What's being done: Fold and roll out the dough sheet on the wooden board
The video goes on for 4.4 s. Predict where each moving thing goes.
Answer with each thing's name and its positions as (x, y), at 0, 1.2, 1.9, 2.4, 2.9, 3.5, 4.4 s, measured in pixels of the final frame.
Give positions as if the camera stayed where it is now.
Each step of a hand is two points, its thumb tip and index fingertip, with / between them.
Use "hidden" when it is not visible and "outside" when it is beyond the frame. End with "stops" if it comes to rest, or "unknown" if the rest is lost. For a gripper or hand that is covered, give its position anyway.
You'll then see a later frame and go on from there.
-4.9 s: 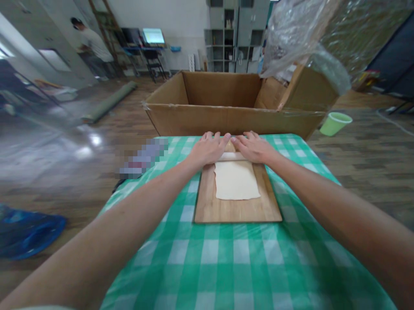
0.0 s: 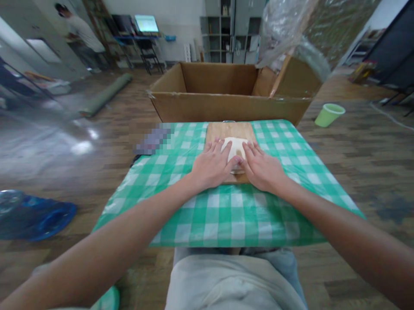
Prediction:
pale dough sheet: (235, 150) (234, 155) (230, 161) (230, 166) stops
wooden rolling pin: (236, 167) (265, 136) (235, 138) (233, 149) (233, 150) (233, 144) (232, 150)
left hand: (238, 160)/(231, 145) (241, 139)/(237, 137) (208, 131)/(207, 133) (231, 144)/(233, 138) (231, 144)/(232, 137) (231, 138)/(233, 135) (228, 148)/(224, 140)
right hand: (241, 161)/(244, 146) (260, 156)/(261, 154) (243, 149)/(250, 151) (236, 149)/(235, 139) (236, 147)/(235, 138) (236, 140)/(234, 137) (238, 150)/(237, 138)

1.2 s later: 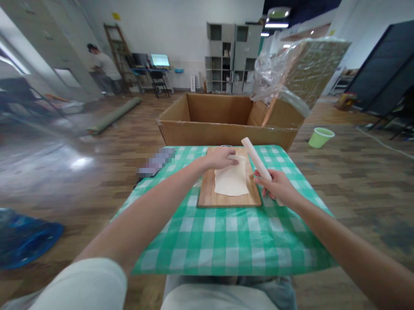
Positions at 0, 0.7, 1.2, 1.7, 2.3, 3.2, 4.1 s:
pale dough sheet: (231, 178) (227, 184) (227, 189) (229, 190) (229, 186) (228, 189) (228, 189)
wooden rolling pin: (258, 162) (232, 163) (230, 172) (230, 173) (230, 167) (229, 174) (227, 170)
left hand: (237, 163)/(234, 161) (208, 157)/(207, 158) (228, 168)/(231, 162) (228, 168)/(229, 161) (228, 162)/(230, 158) (225, 172)/(222, 164) (223, 158)/(224, 154)
right hand: (254, 180)/(255, 178) (239, 173)/(245, 174) (232, 172)/(232, 163) (233, 171)/(232, 162) (233, 164)/(231, 161) (234, 174)/(234, 162) (236, 168)/(234, 165)

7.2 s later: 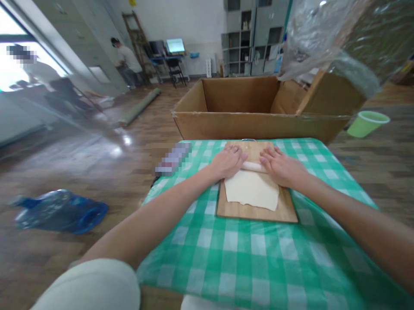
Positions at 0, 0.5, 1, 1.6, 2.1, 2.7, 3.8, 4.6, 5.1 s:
pale dough sheet: (252, 189) (246, 188) (251, 188) (249, 189) (248, 189) (249, 187) (246, 179) (251, 196) (254, 192)
wooden rolling pin: (252, 167) (255, 168) (255, 167) (254, 170) (247, 165) (290, 139) (282, 146) (254, 172) (255, 164)
left hand: (245, 158)/(243, 153) (246, 157)/(245, 150) (248, 158)/(244, 156) (248, 159)/(248, 157) (225, 148)/(231, 147) (241, 166)/(239, 164) (236, 165)/(233, 169) (254, 167)/(254, 156) (250, 158)/(251, 155)
right hand: (261, 163)/(260, 158) (261, 178)/(267, 163) (265, 160)/(263, 156) (265, 168)/(266, 157) (261, 171)/(259, 161) (288, 155)/(295, 162) (286, 161)/(290, 164) (259, 178)/(263, 172) (259, 154)/(258, 146)

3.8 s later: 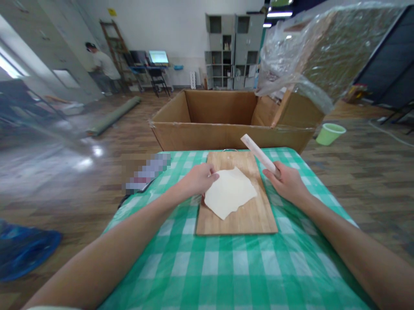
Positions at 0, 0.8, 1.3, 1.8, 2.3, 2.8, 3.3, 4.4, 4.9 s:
pale dough sheet: (229, 191) (234, 210) (238, 204) (236, 207) (238, 204) (236, 207) (238, 202) (237, 202) (247, 205)
wooden rolling pin: (261, 157) (236, 184) (238, 175) (239, 180) (238, 174) (237, 179) (233, 172) (239, 172) (237, 178)
left hand: (218, 178)/(216, 182) (235, 179)/(236, 167) (232, 170)/(233, 166) (237, 173)/(233, 164) (234, 172)/(232, 169) (233, 174)/(232, 167) (227, 168)/(225, 167) (235, 163)/(231, 160) (245, 197)/(237, 173)
right hand: (266, 171)/(270, 174) (241, 190)/(245, 183) (241, 165)/(240, 157) (246, 175)/(246, 168) (240, 163)/(238, 157) (245, 178)/(247, 165) (237, 162)/(231, 158) (247, 166)/(243, 163) (256, 185)/(253, 174)

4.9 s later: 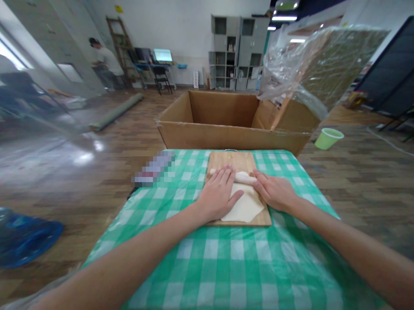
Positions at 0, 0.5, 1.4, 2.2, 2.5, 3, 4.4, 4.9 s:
pale dough sheet: (245, 201) (239, 202) (238, 195) (240, 196) (239, 200) (230, 191) (228, 200) (227, 202)
wooden rolling pin: (236, 177) (245, 173) (258, 150) (258, 152) (254, 155) (248, 158) (231, 177) (231, 177)
left hand: (243, 193)/(237, 172) (248, 178)/(243, 160) (232, 224)/(238, 209) (248, 221)/(241, 220) (232, 193)/(221, 185) (221, 183)/(214, 191) (226, 164)/(222, 154) (229, 163)/(231, 160)
right hand: (253, 183)/(251, 174) (253, 182)/(254, 174) (262, 167)/(260, 170) (263, 169)/(263, 170) (260, 171)/(261, 173) (258, 175)/(258, 174) unknown

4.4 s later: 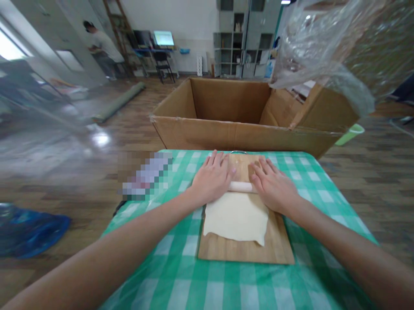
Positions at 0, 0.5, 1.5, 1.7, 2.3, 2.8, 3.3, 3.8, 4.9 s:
wooden rolling pin: (239, 187) (240, 187) (240, 183) (240, 191) (241, 180) (245, 192) (245, 184) (235, 191) (274, 162)
left hand: (234, 171)/(228, 157) (238, 171)/(239, 165) (236, 169)/(239, 162) (234, 179)/(229, 164) (236, 168)/(237, 163) (242, 190)/(235, 167) (242, 177)/(233, 161) (209, 167)/(210, 160) (223, 196)/(212, 189)

